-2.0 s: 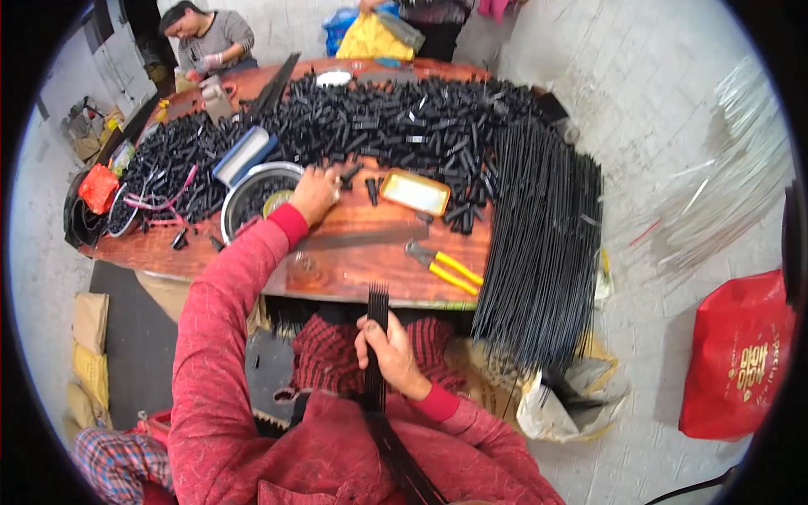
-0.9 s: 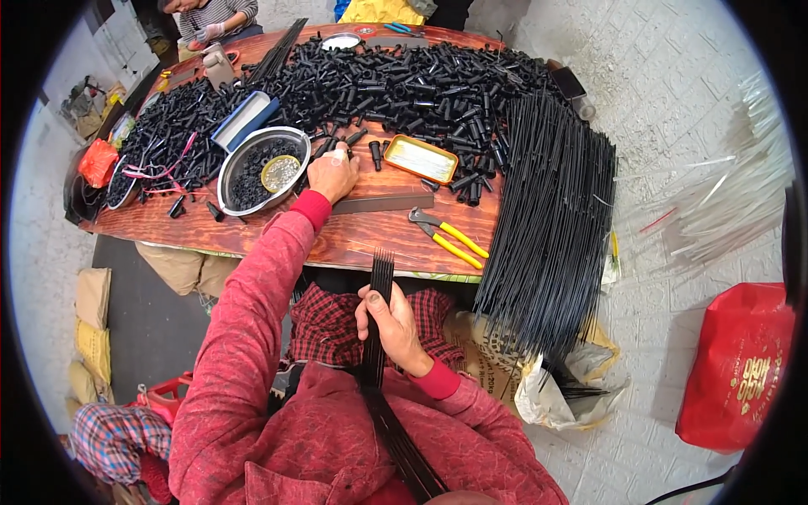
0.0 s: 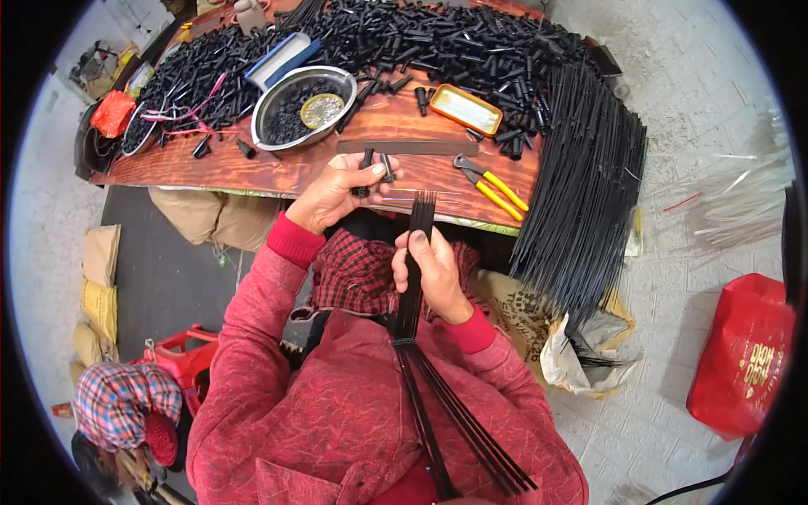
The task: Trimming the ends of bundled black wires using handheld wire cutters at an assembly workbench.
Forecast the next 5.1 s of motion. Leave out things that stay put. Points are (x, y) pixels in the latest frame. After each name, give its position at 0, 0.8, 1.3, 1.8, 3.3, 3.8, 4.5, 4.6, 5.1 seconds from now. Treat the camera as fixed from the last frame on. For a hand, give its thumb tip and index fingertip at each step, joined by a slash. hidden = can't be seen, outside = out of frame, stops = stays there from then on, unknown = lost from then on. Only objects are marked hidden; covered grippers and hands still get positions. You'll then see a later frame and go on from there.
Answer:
long black plastic sleeve: (365, 173) (339, 201) (342, 202) (331, 201) (327, 224) (322, 223) stops
short black plastic hub: (386, 167) (360, 197) (364, 198) (356, 199) (349, 205) (354, 199) stops
thin silver wire: (398, 198) (373, 207) (374, 205) (372, 207) (373, 204) (373, 200) stops
left hand: (378, 164)/(388, 163) (352, 195)/(362, 194) (355, 197)/(365, 194) (348, 202)/(351, 194) (339, 214)/(350, 202) (338, 213)/(353, 197) stops
right hand: (420, 230)/(401, 242) (391, 238)/(375, 254) (384, 240)/(368, 257) (378, 242)/(367, 257) (367, 249)/(356, 251) (368, 242)/(364, 252) (370, 242)/(366, 252) stops

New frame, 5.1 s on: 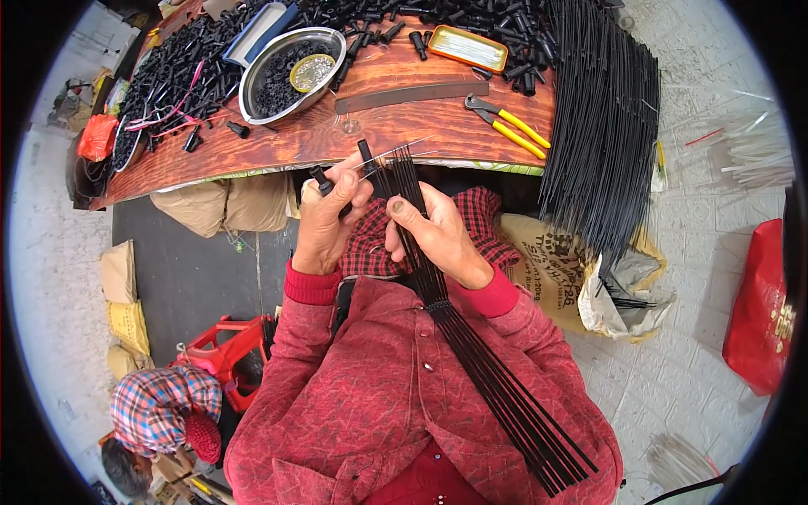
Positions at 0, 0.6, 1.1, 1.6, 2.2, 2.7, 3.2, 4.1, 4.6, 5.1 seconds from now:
bundle of thin black rods: (437, 304) (437, 303) (438, 304) (436, 304) (437, 308) (436, 306) (437, 305) (441, 297) (430, 309) (423, 313)
long black plastic sleeve: (327, 186) (330, 183) (325, 182) (326, 179) (321, 186) (319, 180) (317, 179) (331, 176) (337, 172) (316, 144)
left hand: (352, 170)/(369, 153) (357, 169)/(369, 150) (366, 174)/(363, 154) (363, 170)/(367, 153) (358, 177)/(358, 157) (355, 173)/(354, 153) (350, 173)/(353, 157) (366, 178)/(376, 153) (366, 171)/(370, 148) (308, 132)/(335, 113)
right hand: (395, 197)/(390, 206) (398, 193)/(391, 201) (392, 198)/(385, 200) (391, 197)/(386, 206) (383, 200)/(380, 209) (389, 196)/(386, 210) (386, 195)/(383, 213) (392, 174)/(368, 171) (395, 173)/(376, 176) (380, 180)/(368, 186)

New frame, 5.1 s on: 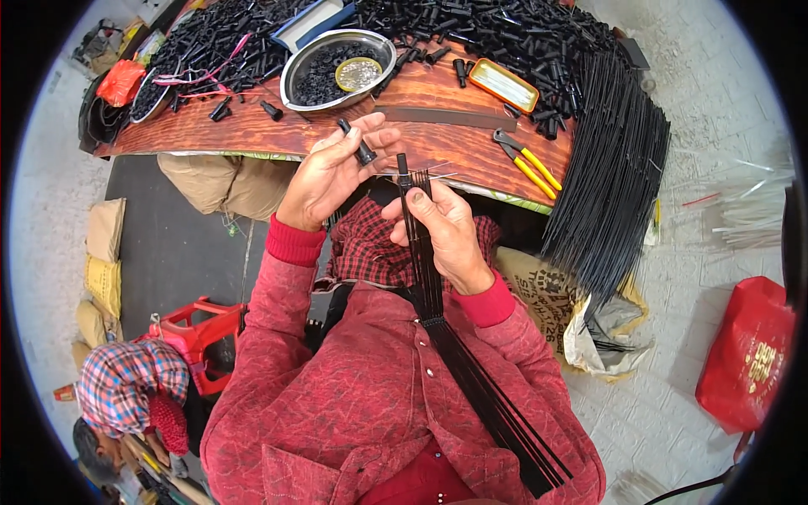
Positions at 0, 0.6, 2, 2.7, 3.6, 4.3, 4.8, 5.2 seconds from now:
bundle of thin black rods: (432, 321) (434, 317) (434, 320) (435, 320) (436, 316) (438, 317) (430, 275) (405, 177)
long black plastic sleeve: (357, 143) (378, 140) (375, 147) (376, 147) (370, 149) (362, 153) (412, 107) (403, 62)
short black plastic hub: (403, 170) (388, 177) (385, 184) (384, 184) (382, 184) (378, 186) hidden hidden
thin silver wire: (418, 173) (406, 172) (400, 179) (400, 179) (400, 176) (393, 182) (398, 146) (402, 120)
left hand: (355, 129)/(381, 118) (381, 129)/(406, 116) (393, 157)/(410, 127) (390, 165)/(398, 127) (383, 161)/(387, 134) (367, 164)/(375, 137) (353, 127)/(370, 107) (423, 140)/(380, 82)
right hand: (415, 189)/(399, 193) (402, 187)/(385, 193) (399, 192)/(381, 194) (398, 192)/(380, 193) (397, 191)/(381, 197) (396, 194)/(376, 192) (428, 137)/(414, 136) (412, 95)/(406, 88)

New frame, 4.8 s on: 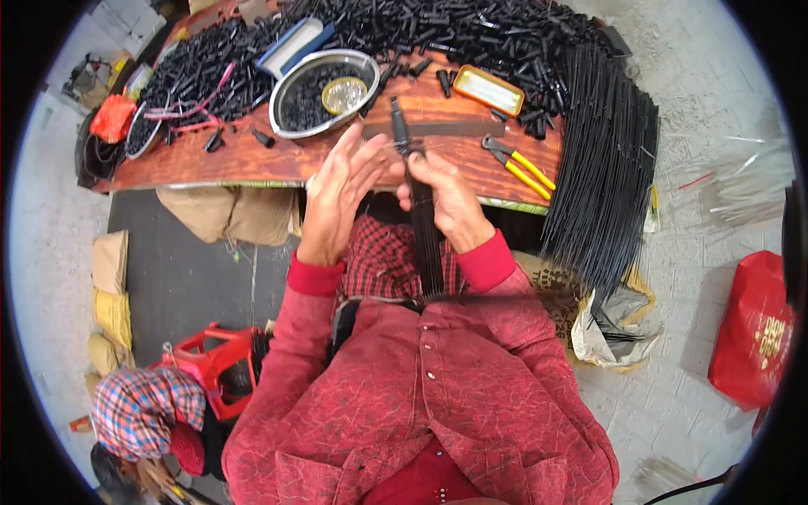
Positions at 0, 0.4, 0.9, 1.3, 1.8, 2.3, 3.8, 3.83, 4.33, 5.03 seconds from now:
bundle of thin black rods: (433, 288) (399, 195) (391, 193) (393, 194) (394, 201) (391, 203) (394, 202) (394, 204) stops
long black plastic sleeve: (399, 125) (385, 81) (375, 88) (382, 88) (376, 100) (371, 103) (374, 104) (373, 105) (370, 113) (364, 120)
thin silver wire: (389, 166) (390, 139) (392, 109) (396, 114) (397, 119) (390, 123) (402, 129) (403, 130) (400, 136) (393, 140)
left hand: (342, 153)/(358, 130) (412, 159)/(364, 105) (382, 119)/(375, 118) (384, 110)/(386, 113) (382, 118)/(384, 109) (373, 126)/(375, 113) (384, 131)/(389, 112) (383, 132)/(388, 113) (378, 146)/(383, 128) (369, 152)/(372, 126)
right hand: (417, 153)/(404, 153) (398, 113)/(391, 107) (384, 125)/(386, 107) (386, 128)/(385, 114) (391, 143)/(398, 146) (386, 141)/(389, 151) (388, 147)/(392, 157) (389, 147)/(395, 157) (384, 158)/(394, 167) (378, 166)/(391, 179)

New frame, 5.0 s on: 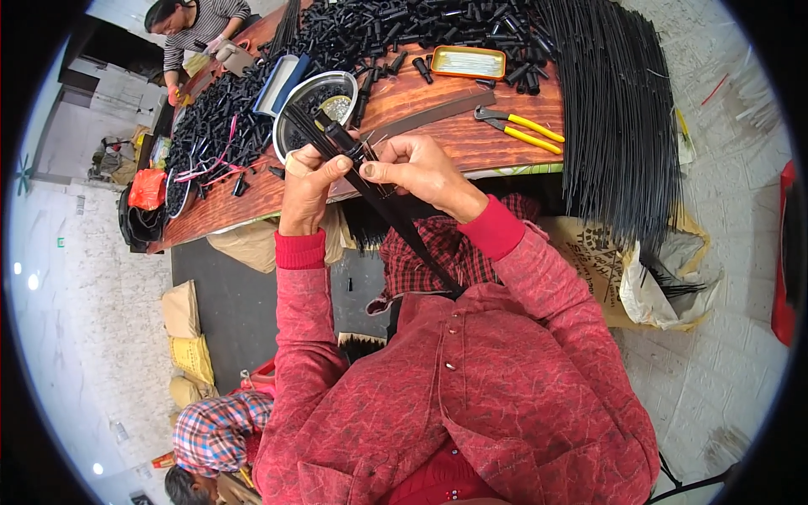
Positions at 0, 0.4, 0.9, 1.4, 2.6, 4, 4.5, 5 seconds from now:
right hand: (362, 170)/(380, 178) (365, 175)/(384, 178) (370, 172)/(381, 169) (379, 170)/(388, 166) (374, 171)/(383, 171) (371, 186)/(381, 180) (375, 181)/(384, 182) (375, 166)/(385, 171)

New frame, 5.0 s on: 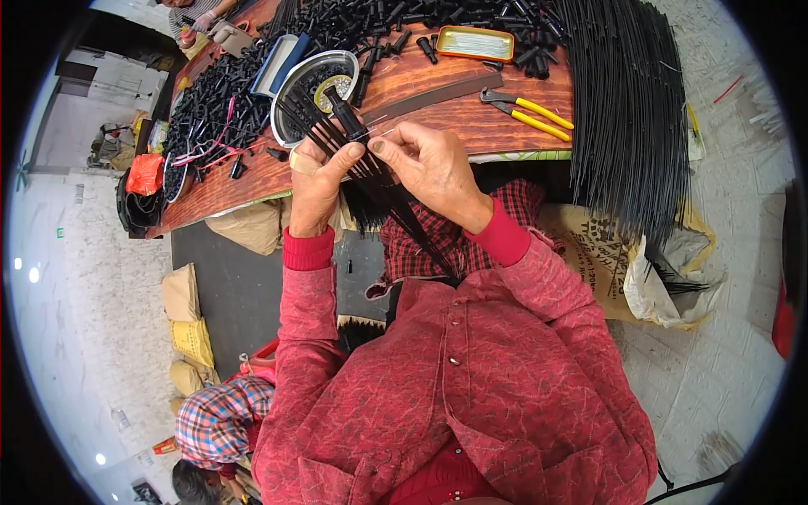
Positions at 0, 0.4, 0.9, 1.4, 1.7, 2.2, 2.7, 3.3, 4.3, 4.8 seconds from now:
thin silver wire: (377, 129) (380, 129) (378, 131) (375, 144) (371, 147) (372, 153) (370, 163) (369, 163) (373, 157) (373, 151)
right hand: (376, 147)/(386, 153) (383, 137)/(393, 147) (385, 163)/(389, 159) (382, 170)/(391, 165) (381, 158)/(394, 159) (391, 158)/(390, 150) (387, 169)/(382, 162) (377, 172)/(383, 163) stops

